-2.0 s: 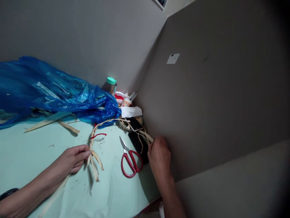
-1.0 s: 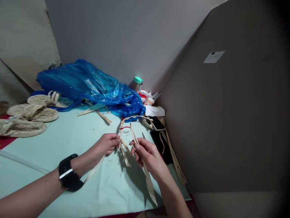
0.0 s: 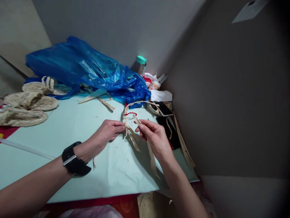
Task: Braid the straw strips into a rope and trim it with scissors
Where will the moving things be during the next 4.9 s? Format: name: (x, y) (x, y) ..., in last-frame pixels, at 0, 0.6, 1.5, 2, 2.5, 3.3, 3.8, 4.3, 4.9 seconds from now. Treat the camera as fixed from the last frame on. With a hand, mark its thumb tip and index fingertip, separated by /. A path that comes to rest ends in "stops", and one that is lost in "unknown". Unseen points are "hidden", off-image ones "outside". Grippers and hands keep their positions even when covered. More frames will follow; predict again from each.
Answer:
narrow straw strip: (150, 148) (136, 137) (136, 131) (143, 158) (102, 162) hidden hidden hidden hidden
left hand: (128, 129)/(127, 132) (128, 129)/(130, 130) (131, 126)/(128, 130) (130, 128)/(127, 131) (127, 126)/(127, 127) (120, 126)/(123, 131) (126, 136)/(130, 138) (130, 127)/(129, 131) (128, 130)/(127, 133)
right hand: (138, 125)/(136, 125) (134, 131)/(134, 137) (138, 132)/(133, 134) (123, 141)/(121, 136) unknown

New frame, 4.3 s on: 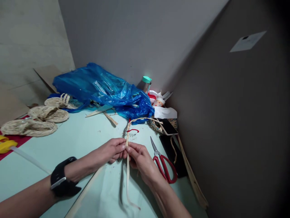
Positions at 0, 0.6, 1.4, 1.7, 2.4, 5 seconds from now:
wide straw strip: (191, 174) (191, 174) (191, 174) (191, 174) (191, 174) (185, 150)
left hand: (130, 146)/(129, 150) (128, 149)/(127, 152) (126, 147)/(126, 149) (126, 148)/(126, 150) (122, 151)/(119, 160) (127, 148)/(123, 150)
right hand: (126, 147)/(125, 157) (132, 151)/(129, 160) (135, 143)/(131, 147) (124, 147)/(124, 158) (127, 150)/(127, 161) (195, 164)/(188, 161)

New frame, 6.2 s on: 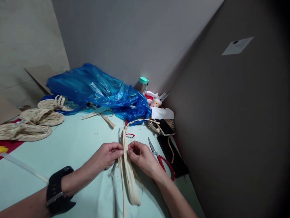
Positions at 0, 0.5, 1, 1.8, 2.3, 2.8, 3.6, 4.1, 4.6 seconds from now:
braided straw rope: (124, 130) (125, 130) (125, 131) (124, 131) (123, 132) (123, 136) stops
wide straw strip: (129, 168) (127, 168) (127, 168) (127, 171) (127, 174) (130, 186) (170, 151) (173, 159) (173, 159)
left hand: (127, 151)/(124, 153) (129, 152)/(123, 154) (129, 153)/(124, 154) (127, 154)/(124, 155) (126, 157)/(125, 156) (126, 156)/(123, 156) (127, 154)/(122, 155) (126, 155)/(125, 155) (127, 158)/(130, 151)
right hand: (128, 153)/(128, 153) (126, 153)/(129, 154) (127, 155)/(130, 156) (127, 154)/(128, 158) (127, 155)/(129, 158) (129, 155)/(131, 157) (171, 145)/(169, 139) (123, 147)/(121, 150) (123, 172)/(126, 180)

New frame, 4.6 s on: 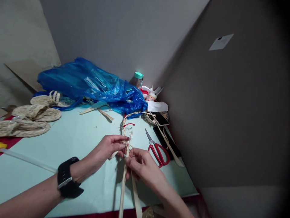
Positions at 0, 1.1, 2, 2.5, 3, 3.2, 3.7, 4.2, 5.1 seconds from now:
left hand: (127, 146)/(130, 140) (128, 142)/(128, 140) (126, 143)/(126, 138) (129, 141)/(128, 146) (130, 141)/(126, 147) (128, 141)/(126, 146) (127, 144)/(123, 149) (129, 142)/(126, 147) (126, 141)/(125, 146)
right hand: (125, 156)/(129, 163) (137, 149)/(135, 147) (132, 149)/(131, 153) (131, 145)/(130, 150) (129, 148)/(128, 153) (128, 146)/(128, 153) (129, 136)/(128, 139) (153, 150)/(144, 152) (124, 147)/(125, 148)

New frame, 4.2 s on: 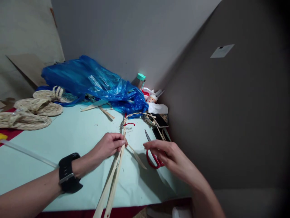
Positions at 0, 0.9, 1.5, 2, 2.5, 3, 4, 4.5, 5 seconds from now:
left hand: (129, 141)/(126, 146) (127, 140)/(126, 145) (126, 144)/(125, 148) (124, 141)/(123, 139) (124, 142)/(121, 146) (122, 142)/(122, 147) (124, 144)/(119, 153) (124, 143)/(117, 152) (119, 156)/(127, 156)
right hand: (153, 149)/(144, 151) (125, 145)/(126, 146) (124, 145)/(124, 148) (123, 143)/(118, 146) (123, 145)/(122, 150) (124, 146)/(120, 151) (125, 140)/(127, 152) (124, 140)/(127, 152) (123, 141)/(118, 144)

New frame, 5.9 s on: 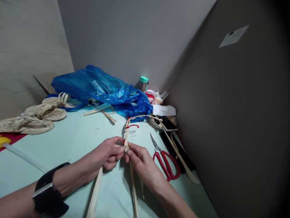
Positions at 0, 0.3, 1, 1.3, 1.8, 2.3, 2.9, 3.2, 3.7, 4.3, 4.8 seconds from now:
left hand: (128, 148)/(127, 147) (128, 149)/(126, 148) (127, 149)/(121, 153) (126, 149)/(123, 151) (124, 148)/(123, 148) (121, 147)/(120, 142) (120, 149)/(115, 158) (122, 157)/(126, 162) (123, 159)/(123, 160) (125, 146)/(123, 148) (123, 151)/(117, 155)
right hand: (125, 149)/(127, 159) (127, 152)/(123, 153) (134, 162)/(128, 162) (125, 178)/(120, 169) (123, 149)/(123, 144) (122, 146)/(119, 155) (122, 148)/(125, 162) (124, 147)/(127, 159) (121, 147)/(115, 150) (122, 149)/(118, 145) (128, 157)/(123, 154)

